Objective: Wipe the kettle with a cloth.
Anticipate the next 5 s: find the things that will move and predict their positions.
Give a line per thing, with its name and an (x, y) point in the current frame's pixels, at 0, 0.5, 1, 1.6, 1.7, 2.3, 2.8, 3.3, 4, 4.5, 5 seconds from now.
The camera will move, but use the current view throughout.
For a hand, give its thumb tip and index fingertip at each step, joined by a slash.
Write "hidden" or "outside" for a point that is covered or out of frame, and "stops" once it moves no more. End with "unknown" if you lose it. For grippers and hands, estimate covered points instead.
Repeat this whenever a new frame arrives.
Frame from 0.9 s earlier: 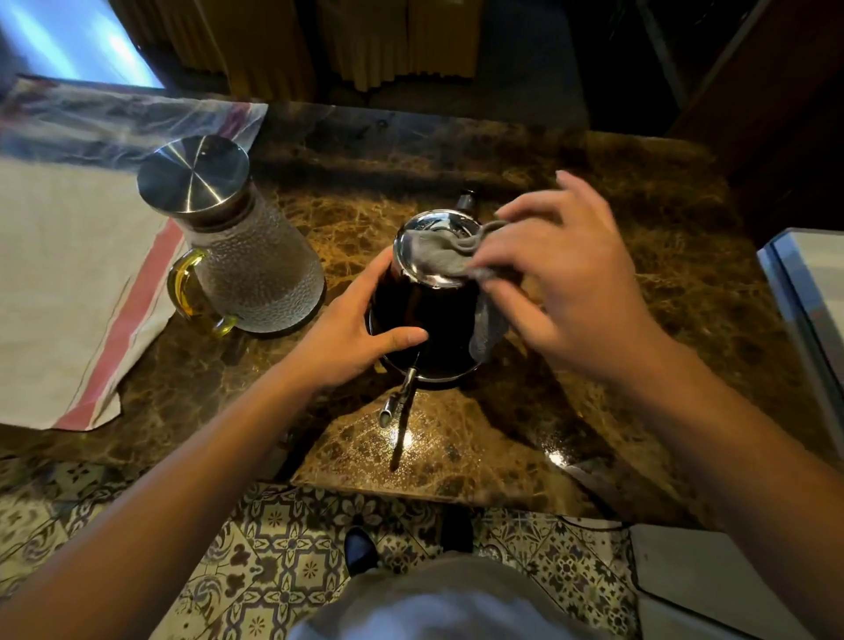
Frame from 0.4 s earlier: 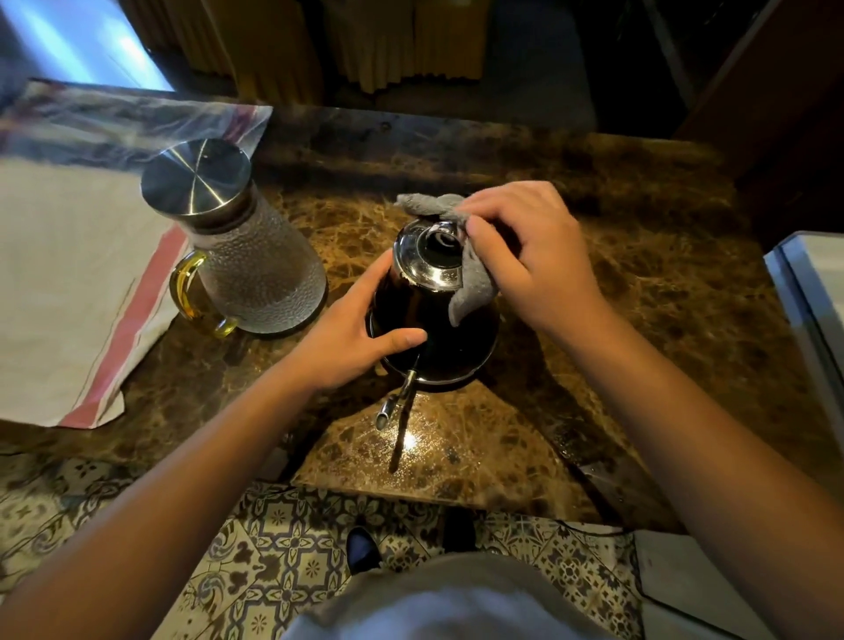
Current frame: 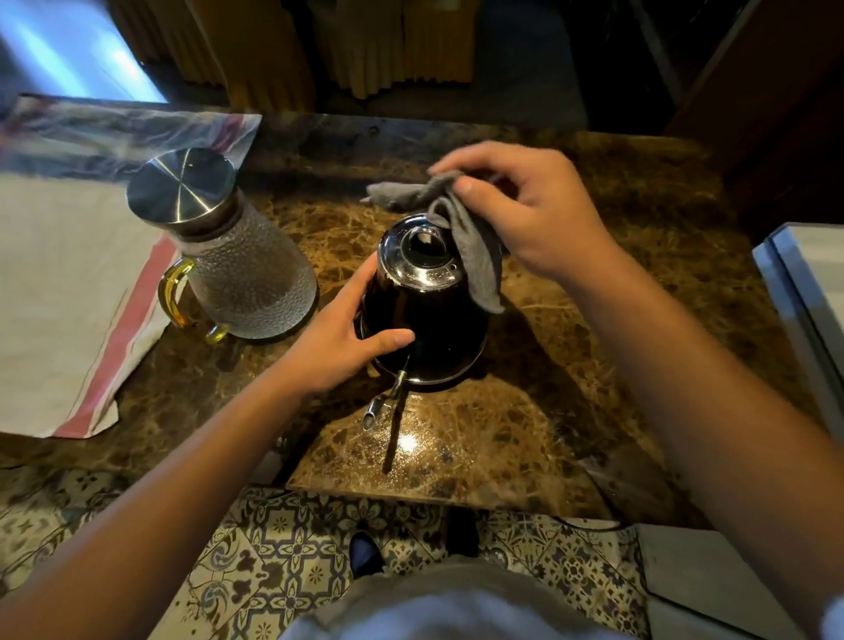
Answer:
grey cleaning cloth: (462, 227) (391, 235) (435, 214) (475, 237) (482, 267) (453, 284) (511, 290) (546, 376) (711, 349) (767, 336) outside
left hand: (408, 335)/(389, 255) (412, 332)/(387, 256) (412, 332)/(388, 253) (411, 333)/(389, 253) (411, 332)/(387, 253) (410, 333)/(387, 254) (403, 315)/(380, 217) (529, 281)/(522, 265) (725, 211)/(670, 210) (783, 158)/(746, 173) (725, 258)/(727, 271)
right hand: (459, 179)/(435, 173) (437, 217)/(408, 234) (437, 200)/(416, 218) (473, 222)/(449, 210) (481, 244)/(462, 233) (472, 260)/(452, 249) (522, 272)/(515, 198) (533, 319)/(533, 295) (738, 275)/(720, 263) (816, 333)/(809, 337) outside

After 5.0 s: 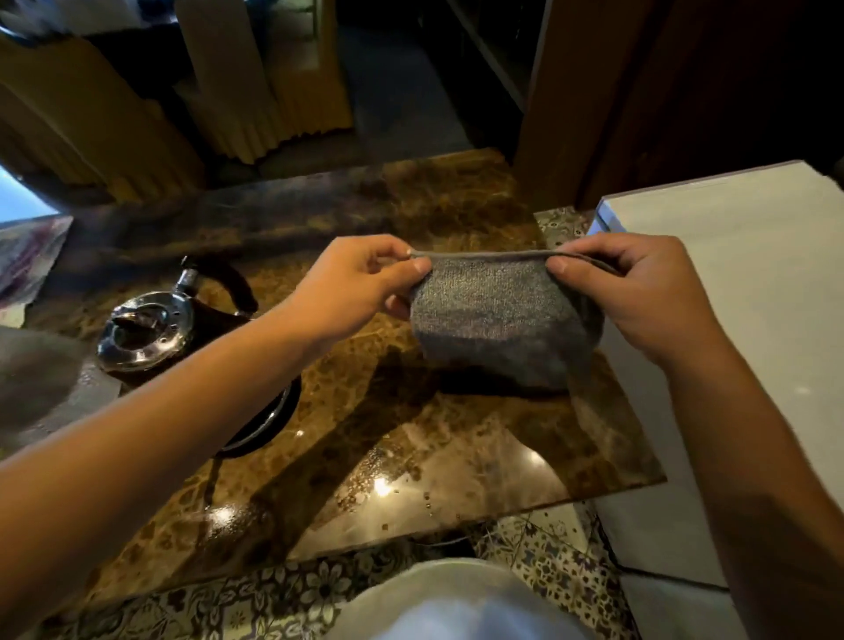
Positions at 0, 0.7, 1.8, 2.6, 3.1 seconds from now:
grey cleaning cloth: (501, 314) (498, 322) (480, 323) (457, 318) (457, 318)
black gooseneck kettle: (191, 350) (191, 350) (191, 350) (191, 350) (205, 371)
left hand: (422, 266)/(420, 278) (440, 271)/(429, 261) (440, 318)/(430, 278) (175, 352)/(111, 287) (140, 319)/(131, 259)
right hand: (552, 261)/(552, 254) (525, 278)/(524, 250) (481, 305)/(487, 276) (166, 266)/(153, 260) (225, 271)/(218, 268)

